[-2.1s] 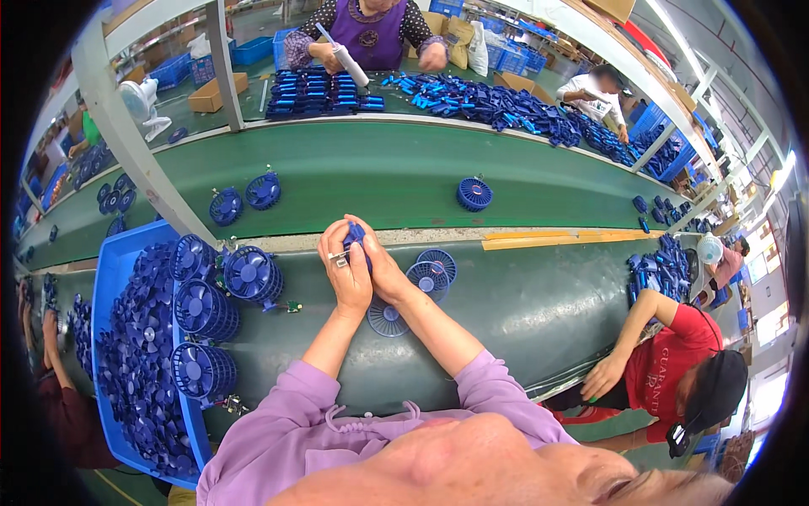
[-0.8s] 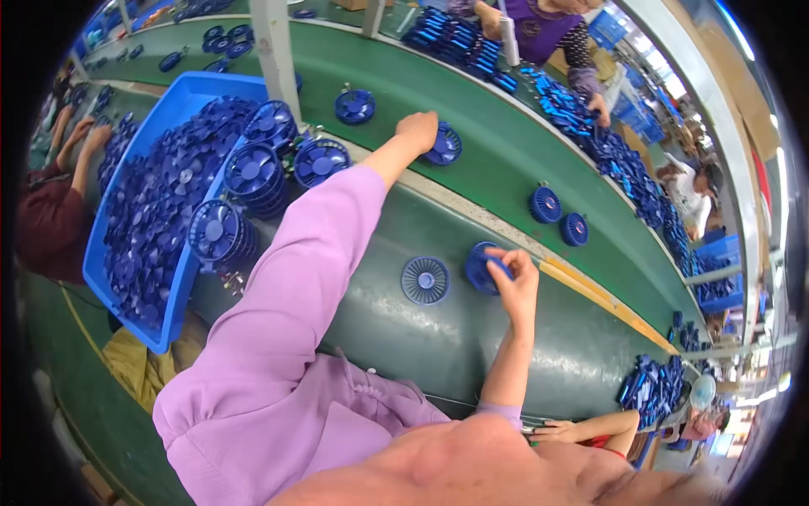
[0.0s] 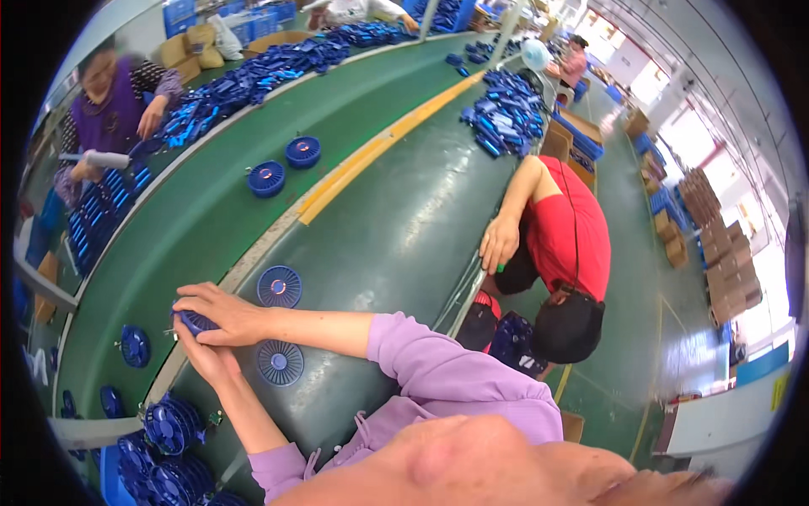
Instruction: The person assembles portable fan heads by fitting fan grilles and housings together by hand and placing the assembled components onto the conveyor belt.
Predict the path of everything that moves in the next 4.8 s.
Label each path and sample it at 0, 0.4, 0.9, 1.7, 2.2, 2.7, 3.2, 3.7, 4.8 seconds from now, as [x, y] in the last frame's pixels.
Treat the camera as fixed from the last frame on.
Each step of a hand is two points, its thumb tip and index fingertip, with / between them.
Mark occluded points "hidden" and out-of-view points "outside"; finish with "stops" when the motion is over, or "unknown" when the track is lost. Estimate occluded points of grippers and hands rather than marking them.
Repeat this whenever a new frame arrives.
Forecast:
blue fan housing: [193, 324] [183, 333] [224, 231] [195, 251] stops
blue fan housing: [134, 345] [134, 345] [134, 345] [197, 304] [195, 314] [215, 238] [226, 209] stops
blue fan housing: [111, 402] [111, 402] [111, 402] [111, 402] [111, 402] [111, 402] [111, 402] [111, 402] [132, 354]
round blue fan grille: [198, 320] [188, 329] [224, 228] [193, 250] stops
round blue fan grille: [279, 287] [279, 287] [279, 287] [196, 309] [196, 312] [217, 234] [227, 207] stops
round blue fan grille: [279, 362] [279, 362] [279, 362] [279, 362] [279, 362] [279, 362] [237, 333] [124, 335] [143, 337]
left hand: [177, 320]/[186, 300] [168, 337]/[174, 320] [156, 289]/[135, 293] [174, 303]/[184, 288] [184, 326]/[181, 312] [188, 318]/[182, 309] [179, 321]/[175, 311] [169, 343]/[164, 334] [158, 345]/[153, 336]
right hand: [204, 345]/[181, 306] [192, 361]/[169, 324] [236, 233]/[226, 194] [212, 325]/[178, 285] [201, 328]/[183, 299] [232, 271]/[215, 234] [261, 333]/[232, 310] [136, 328]/[124, 314] [167, 338]/[146, 306]

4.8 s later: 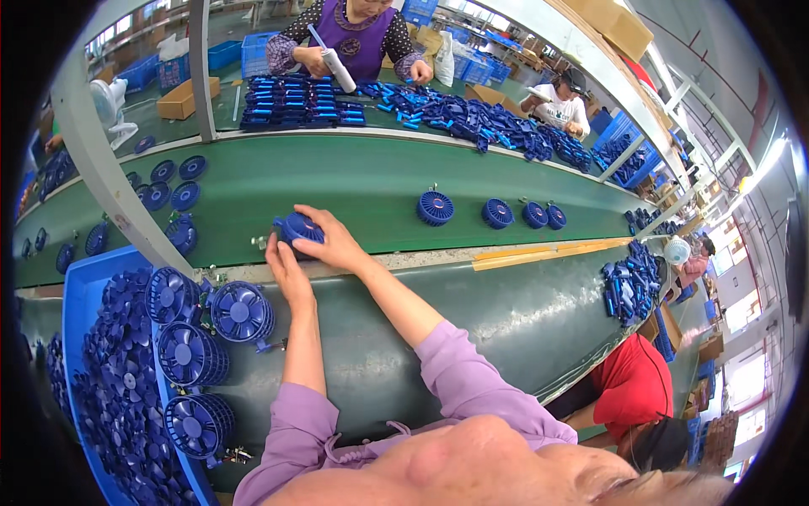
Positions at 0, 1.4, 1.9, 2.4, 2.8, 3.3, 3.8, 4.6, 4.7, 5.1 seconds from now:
blue fan housing: [298, 233] [495, 212] stops
round blue fan grille: [303, 229] [496, 211] stops
left hand: [283, 243]/[278, 231] [357, 256]/[353, 243] [370, 258]/[363, 248] [363, 258]/[363, 250] [356, 257]/[356, 247] unknown
right hand: [300, 247]/[303, 206] [374, 253]/[375, 242] [379, 250]/[379, 240] [378, 251]/[379, 242] [374, 251]/[378, 241] [371, 252]/[377, 240] [375, 251]/[381, 239] [374, 251]/[379, 238] [373, 252]/[378, 239] [369, 239]/[373, 219]

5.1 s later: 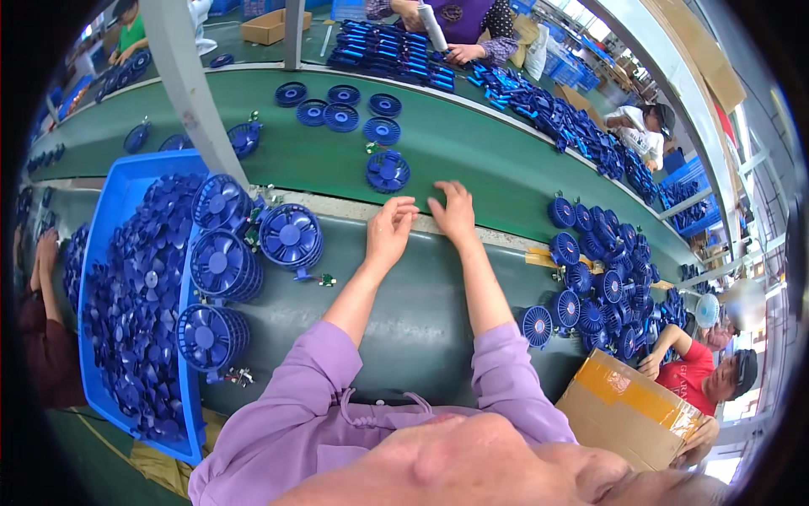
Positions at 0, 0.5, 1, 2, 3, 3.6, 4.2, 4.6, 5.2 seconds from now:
blue fan housing: [387, 171] [387, 171] [400, 187] [384, 210] [375, 199] [365, 188] [385, 201] [419, 215] [430, 211]
round blue fan grille: [382, 130] [386, 134] [398, 110] [352, 114] [347, 86] [435, 187] [406, 284] [443, 215] [432, 213]
round blue fan grille: [384, 105] [384, 105] [398, 109] [361, 113] [353, 85] [441, 190] [398, 312] stops
round blue fan grille: [340, 118] [340, 118] [340, 118] [351, 115] [350, 86] [437, 192] [407, 303] stops
round blue fan grille: [312, 113] [312, 113] [312, 113] [352, 114] [350, 87] [435, 194] [410, 295] stops
round blue fan grille: [343, 95] [343, 95] [343, 95] [343, 95] [344, 90] [421, 196] [446, 287] stops
round blue fan grille: [291, 94] [291, 94] [291, 94] [291, 94] [340, 93] [408, 198] [379, 344] stops
left hand: [410, 213]/[411, 199] [390, 201]/[361, 180] [388, 192]/[382, 183] [390, 201]/[395, 198] [375, 197]/[381, 194] [355, 188]/[368, 184] [364, 179]/[395, 174] [385, 190]/[411, 183] [363, 175]/[391, 177]
right hand: [430, 201]/[439, 184] [377, 150]/[390, 126] [402, 118]/[416, 99] [360, 132]/[372, 99] [346, 107]/[365, 68] [431, 219]/[450, 166] [410, 303]/[417, 266] [437, 204]/[444, 194] [382, 229]/[401, 174]

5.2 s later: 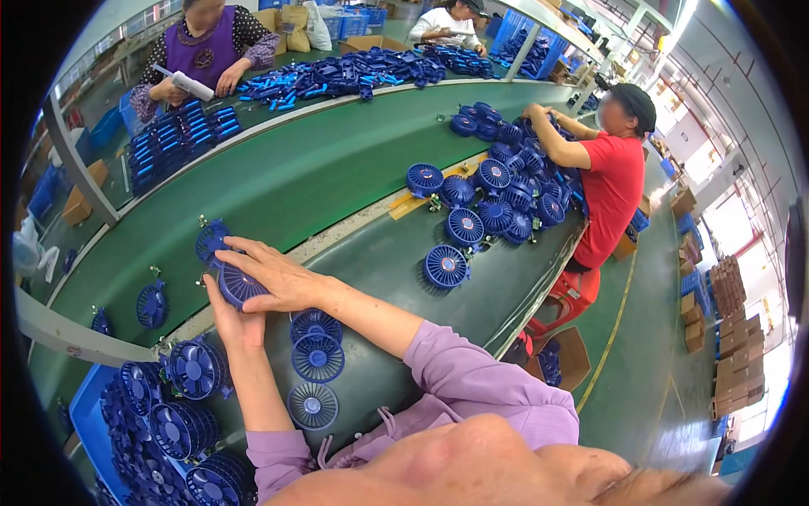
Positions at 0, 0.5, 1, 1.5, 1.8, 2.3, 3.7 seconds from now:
blue fan housing: [240, 281] [232, 274] [416, 157] stops
blue fan housing: [212, 243] [212, 243] [212, 243] [256, 232] [246, 258] [253, 271] [310, 211]
round blue fan grille: [243, 282] [234, 274] [417, 156] stops
round blue fan grille: [317, 358] [317, 358] [317, 358] [319, 366] [287, 279] [258, 271] [312, 210]
left hand: [206, 275]/[229, 253] [247, 274]/[220, 263] [236, 243]/[211, 234] [236, 233]/[230, 234] [222, 257]/[235, 247] [226, 269]/[244, 251] [269, 243]/[247, 226]
right hand: [245, 309]/[224, 253] [243, 261]/[222, 258] [303, 241]/[305, 202] [319, 377]/[298, 354] [287, 272]/[298, 262] [256, 300]/[258, 271] [293, 213]/[302, 192]

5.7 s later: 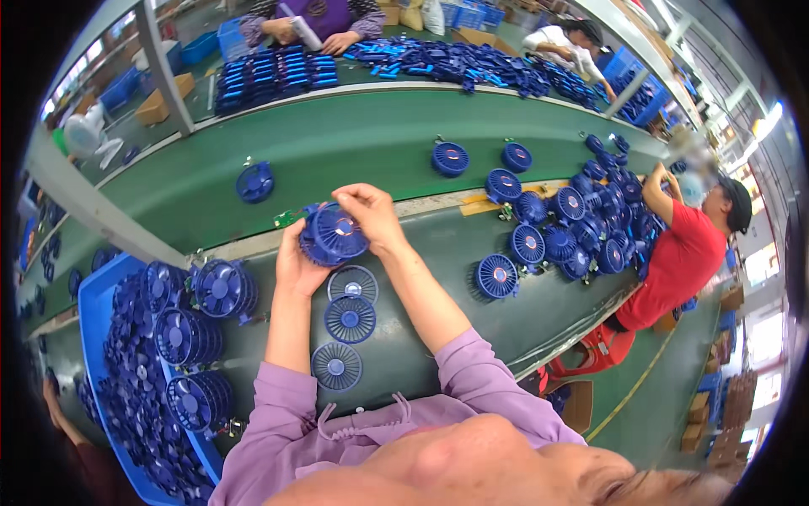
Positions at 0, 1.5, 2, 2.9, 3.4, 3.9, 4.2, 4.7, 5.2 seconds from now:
blue fan housing: [324, 239] [330, 217] [498, 156] stops
blue fan housing: [255, 182] [255, 182] [312, 168] [325, 225] [323, 216] [402, 179] [451, 156] stops
round blue fan grille: [339, 230] [333, 214] [498, 155] stops
round blue fan grille: [350, 318] [350, 318] [350, 318] [324, 227] [323, 216] [404, 178] [452, 155] stops
round blue fan grille: [336, 367] [336, 367] [336, 367] [336, 367] [336, 367] [336, 367] [336, 367] [331, 308] [210, 286]
left hand: [304, 218]/[329, 207] [324, 227]/[304, 209] [306, 166]/[289, 157] [288, 209]/[310, 209] [294, 223]/[290, 211] [305, 214]/[300, 203] [300, 216]/[299, 210] [270, 214]/[271, 205] [303, 270]/[303, 262]
right hand: [340, 196]/[336, 193] [322, 211]/[311, 203] [360, 325]/[336, 274] [315, 254]/[327, 228] [310, 231]/[308, 201] [373, 203]/[381, 172] [363, 357]/[334, 316] [340, 319]/[323, 302] [226, 270]/[208, 248]

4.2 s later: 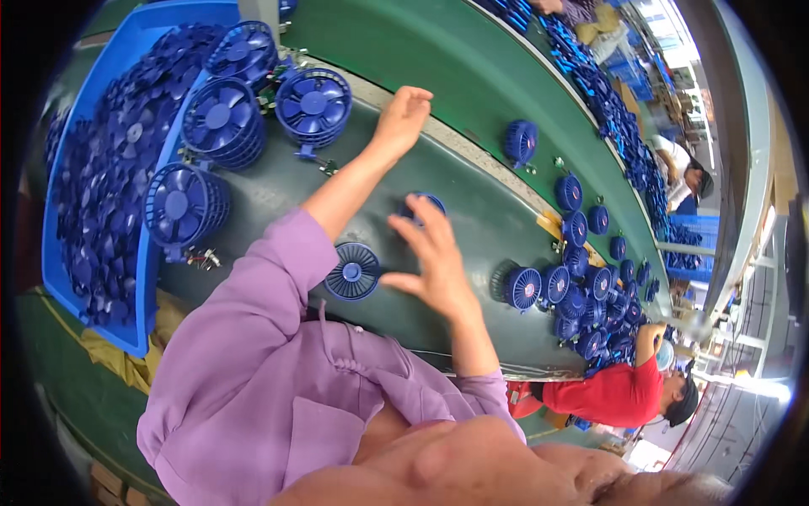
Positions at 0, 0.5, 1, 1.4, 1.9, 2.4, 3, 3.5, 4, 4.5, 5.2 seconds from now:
blue fan housing: [312, 102] [312, 102] [312, 102] [321, 104] [470, 139] [518, 144] [608, 220] stops
blue fan housing: hidden [324, 16] [324, 16] [324, 16] [324, 16] [324, 16] [324, 16] [365, 33] [419, 79] [467, 154] [441, 149]
round blue fan grille: [422, 211] [422, 211] [422, 211] [422, 211] [422, 211] [422, 211] [422, 211] [421, 213] [466, 198] [508, 176] [466, 158]
round blue fan grille: [351, 272] [418, 215] [319, 93] [323, 101] [486, 149] [530, 152] [609, 220] stops
left hand: [427, 104]/[429, 97] [460, 93]/[464, 86] [495, 190]/[502, 183] [432, 112]/[448, 105] [421, 83]/[447, 88] [439, 116]/[446, 82] [429, 47]/[429, 14] [400, 33]/[401, 15] [429, 68]/[413, 64] [464, 146]/[471, 132] [451, 114]/[469, 129]
right hand: [389, 274]/[399, 220] [403, 227]/[400, 199] [334, 91]/[337, 55] [295, 150]/[311, 68] [430, 145]/[481, 100] [456, 137]/[451, 97] [390, 215]/[424, 175] [385, 221]/[420, 184] [447, 193]/[459, 176] [506, 163]/[524, 150] [446, 162]/[477, 130]

